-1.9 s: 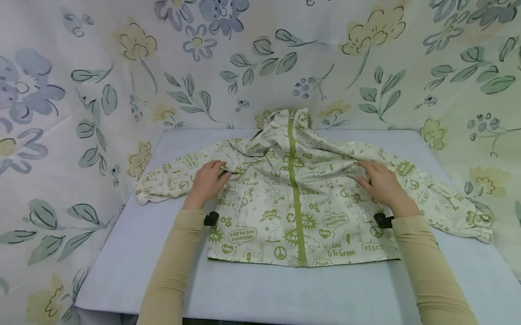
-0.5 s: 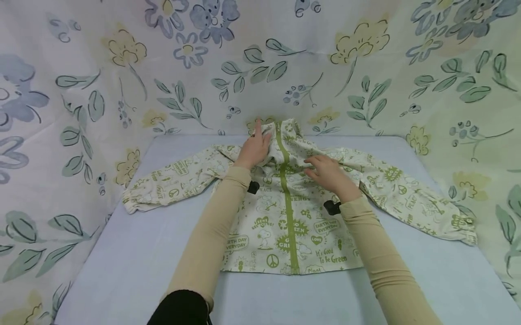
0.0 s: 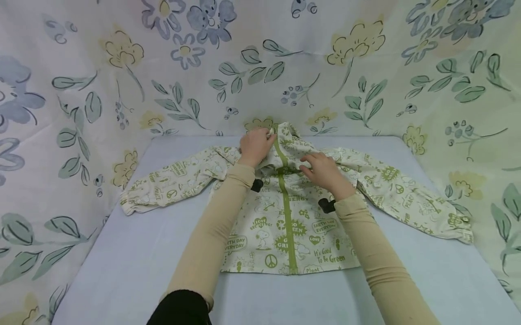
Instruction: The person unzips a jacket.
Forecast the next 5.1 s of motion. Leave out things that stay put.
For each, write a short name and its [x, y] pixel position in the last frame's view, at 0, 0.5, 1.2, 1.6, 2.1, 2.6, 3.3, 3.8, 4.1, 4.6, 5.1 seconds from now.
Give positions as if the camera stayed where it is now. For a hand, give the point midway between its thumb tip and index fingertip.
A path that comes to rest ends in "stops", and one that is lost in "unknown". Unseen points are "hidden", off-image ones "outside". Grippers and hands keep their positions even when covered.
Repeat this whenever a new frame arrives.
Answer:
left hand: [273, 136] [274, 143] [279, 140] [279, 138] [277, 133] [270, 123] [260, 115] [254, 111] [251, 108] [248, 105] [246, 103]
right hand: [300, 165] [291, 156] [284, 150] [284, 150] [283, 154] [284, 158] [282, 161] [283, 164] stops

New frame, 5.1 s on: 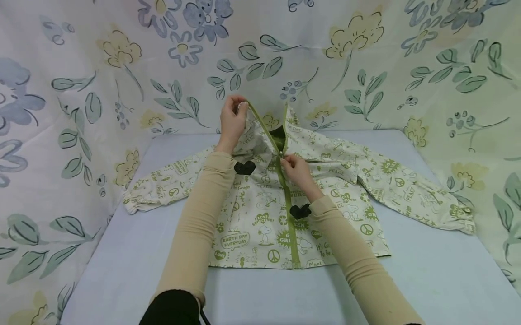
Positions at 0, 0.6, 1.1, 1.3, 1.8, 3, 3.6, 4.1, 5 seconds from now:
left hand: [244, 99] [228, 95] [223, 96] [220, 100] [249, 108] [283, 154] [282, 149] [280, 147] [277, 145]
right hand: [282, 164] [283, 172] [283, 174] [284, 171] [289, 165] [290, 162] [288, 167] [286, 174] [288, 189]

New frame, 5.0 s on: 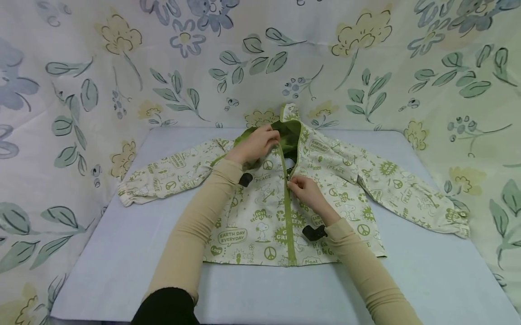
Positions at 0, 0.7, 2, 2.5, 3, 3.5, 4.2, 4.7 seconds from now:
left hand: [279, 142] [277, 142] [273, 140] [273, 139] [271, 138] [271, 137] [268, 135] [266, 133]
right hand: [288, 187] [288, 189] [289, 197] [289, 201] [289, 207] [290, 212] [290, 216] [290, 222]

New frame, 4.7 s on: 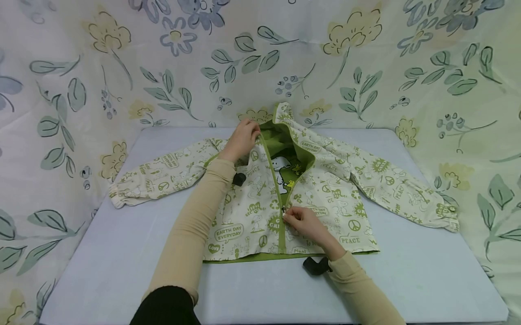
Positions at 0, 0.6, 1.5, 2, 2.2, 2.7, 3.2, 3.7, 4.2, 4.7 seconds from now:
left hand: [259, 132] [257, 129] [253, 130] [285, 170] [287, 190] [282, 193] [276, 188] stops
right hand: [284, 221] [284, 224] [288, 219] [289, 209] [289, 208] [289, 211] [285, 220] [284, 228] [288, 238] [294, 247]

